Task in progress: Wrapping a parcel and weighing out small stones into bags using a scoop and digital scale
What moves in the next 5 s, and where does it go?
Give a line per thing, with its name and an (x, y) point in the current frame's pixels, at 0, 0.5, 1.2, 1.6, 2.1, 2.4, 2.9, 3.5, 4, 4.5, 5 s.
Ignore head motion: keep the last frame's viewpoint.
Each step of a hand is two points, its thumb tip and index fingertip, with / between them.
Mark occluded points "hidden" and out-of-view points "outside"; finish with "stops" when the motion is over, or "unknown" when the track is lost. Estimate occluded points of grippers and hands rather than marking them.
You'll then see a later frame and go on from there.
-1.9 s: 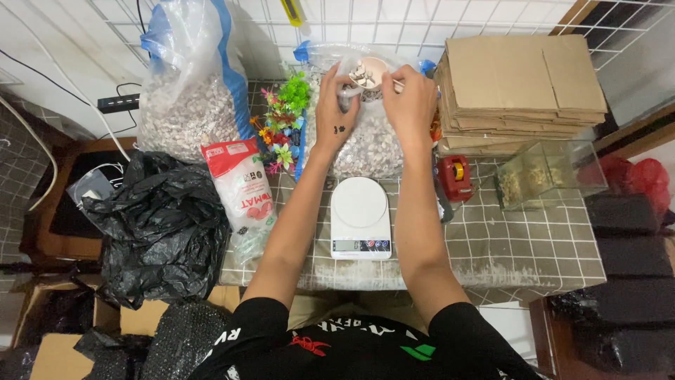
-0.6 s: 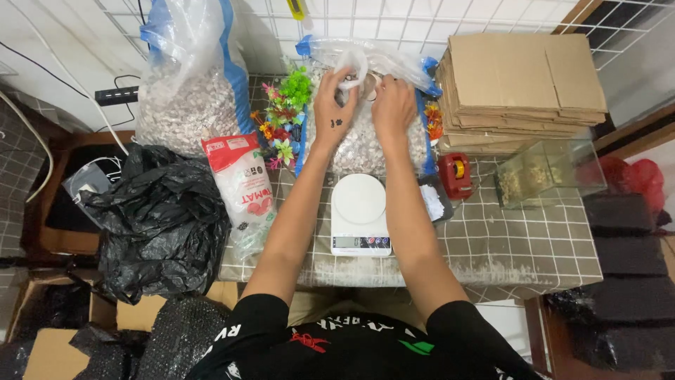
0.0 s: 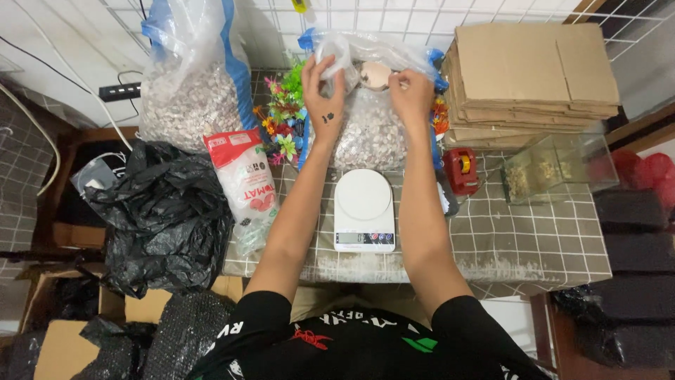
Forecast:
pale pink plastic scoop: (382, 77) (406, 57) (371, 52) (398, 74) (386, 86) (381, 82) (379, 79) (386, 62) (374, 57) (398, 81) (409, 67)
small clear plastic bag: (336, 63) (349, 65) (346, 68) (345, 65) (347, 68) (341, 63) (337, 72) (353, 78) (346, 69) (335, 72) (336, 69)
left hand: (340, 72)/(334, 58) (358, 82)/(356, 73) (355, 81)/(343, 60) (355, 80)/(347, 63) (353, 82)/(340, 52) (350, 78)/(347, 69) (340, 75)/(337, 68) (362, 88)/(357, 77) (356, 82)/(346, 81) (345, 76)/(335, 67) (345, 75)/(340, 68)
right hand: (390, 77)/(388, 80) (418, 58)/(414, 66) (375, 62)/(379, 51) (401, 80)/(406, 76) (388, 87)/(390, 86) (387, 80)/(385, 83) (389, 75)/(384, 82) (397, 56)/(395, 69) (372, 62)/(379, 55) (401, 75)/(407, 73) (411, 72)/(413, 70)

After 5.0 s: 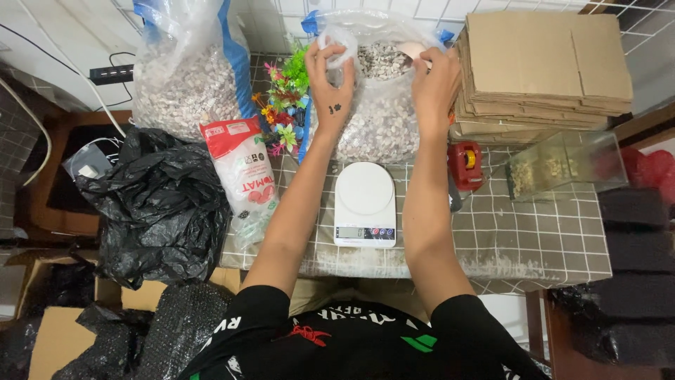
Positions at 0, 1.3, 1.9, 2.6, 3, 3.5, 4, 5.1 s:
pale pink plastic scoop: (416, 53) (405, 45) (381, 46) (391, 42) (401, 69) (388, 69) (402, 46) (385, 69)
left hand: (349, 60)/(344, 52) (361, 66)/(338, 32) (364, 67)/(342, 33) (352, 62)/(342, 47) (352, 60)/(344, 57) (353, 63)/(347, 58) (358, 66)/(350, 61) (348, 61)/(344, 56)
right hand: (418, 59)/(419, 57) (423, 39)/(411, 56) (380, 39)/(387, 43) (394, 39)/(398, 35) (407, 62)/(406, 64) (394, 63)/(391, 63) (421, 45)/(413, 45) (389, 62)/(388, 65)

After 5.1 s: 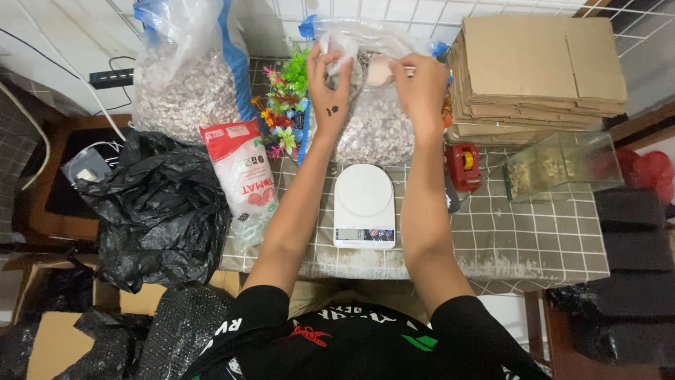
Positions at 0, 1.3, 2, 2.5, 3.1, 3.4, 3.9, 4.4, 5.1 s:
pale pink plastic scoop: (386, 71) (392, 56) (388, 46) (397, 39) (407, 68) (398, 68) (419, 57) (388, 47) (398, 65)
small clear plastic bag: (342, 61) (343, 59) (355, 56) stops
left hand: (349, 62)/(345, 57) (353, 66)/(350, 60) (366, 70)/(342, 35) (360, 66)/(354, 45) (358, 67)/(356, 53) (365, 69)/(355, 43) (362, 72)/(360, 63) (363, 70)/(348, 39) (359, 66)/(357, 57)
right hand: (389, 63)/(388, 66) (408, 57)/(401, 56) (400, 42)/(397, 43) (401, 46)/(405, 33) (416, 71)/(414, 68) (407, 67)/(412, 87) (436, 58)/(428, 58) (402, 48)/(400, 42) (410, 60)/(409, 59)

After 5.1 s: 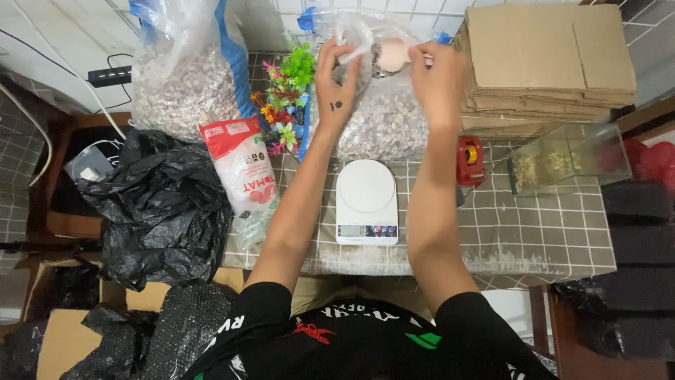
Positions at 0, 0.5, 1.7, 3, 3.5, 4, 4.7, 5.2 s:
pale pink plastic scoop: (399, 56) (362, 49) (407, 40) (399, 66) hidden hidden hidden hidden
small clear plastic bag: (353, 47) (332, 55) (351, 45) (345, 54) (369, 88) (377, 182) (370, 186) (371, 191)
left hand: (359, 58)/(357, 48) (324, 57)/(321, 55) (360, 65)/(365, 50) (346, 49)/(347, 43) unknown
right hand: (411, 50)/(410, 49) (370, 58)/(370, 49) (428, 38)/(415, 43) (405, 68)/(410, 59) (379, 103)/(391, 67) (382, 156)/(389, 157) (419, 161)/(415, 153) (426, 166)/(401, 163)

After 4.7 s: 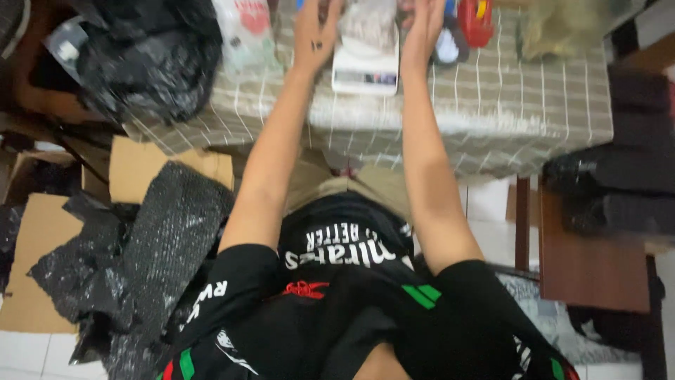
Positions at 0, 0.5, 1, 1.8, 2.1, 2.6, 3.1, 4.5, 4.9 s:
small clear plastic bag: (368, 23) (369, 26) (373, 26) outside outside outside outside outside outside
left hand: (334, 0)/(333, 3) (380, 49)/outside (357, 8)/outside outside outside outside outside outside outside
right hand: outside outside/(402, 10) (384, 10)/(383, 13) outside outside outside outside outside outside

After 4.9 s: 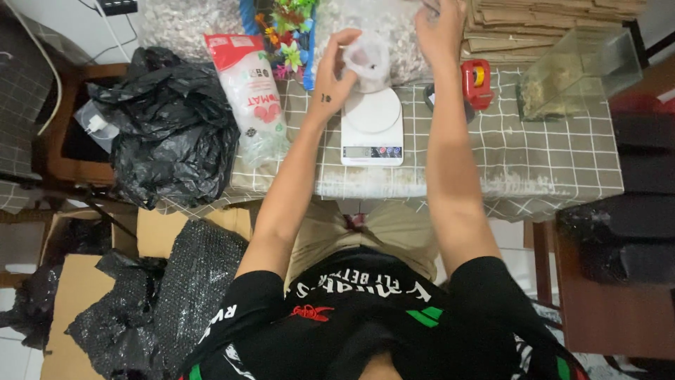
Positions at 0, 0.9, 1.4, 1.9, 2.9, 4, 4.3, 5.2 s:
pale pink plastic scoop: (426, 5) (410, 64) (432, 73) (419, 91) (408, 74) (415, 9) (435, 55) (432, 79)
small clear plastic bag: (367, 61) (371, 112) (375, 104) (388, 94) (380, 96) (370, 92) (372, 91) (376, 98)
left hand: (355, 72)/(360, 36) (364, 89)/(369, 77) (374, 77)/(362, 88) (397, 74)/(380, 86) (391, 125)/(372, 71) (348, 82)/(362, 68) (342, 84)/(357, 68) (367, 101)/(371, 81)
right hand: (427, 10)/outside (445, 50)/(441, 47) (471, 65)/(465, 61) (429, 72)/(428, 68) (430, 55)/(426, 48) (415, 4)/outside (465, 58)/(472, 45) (472, 64)/(490, 44)

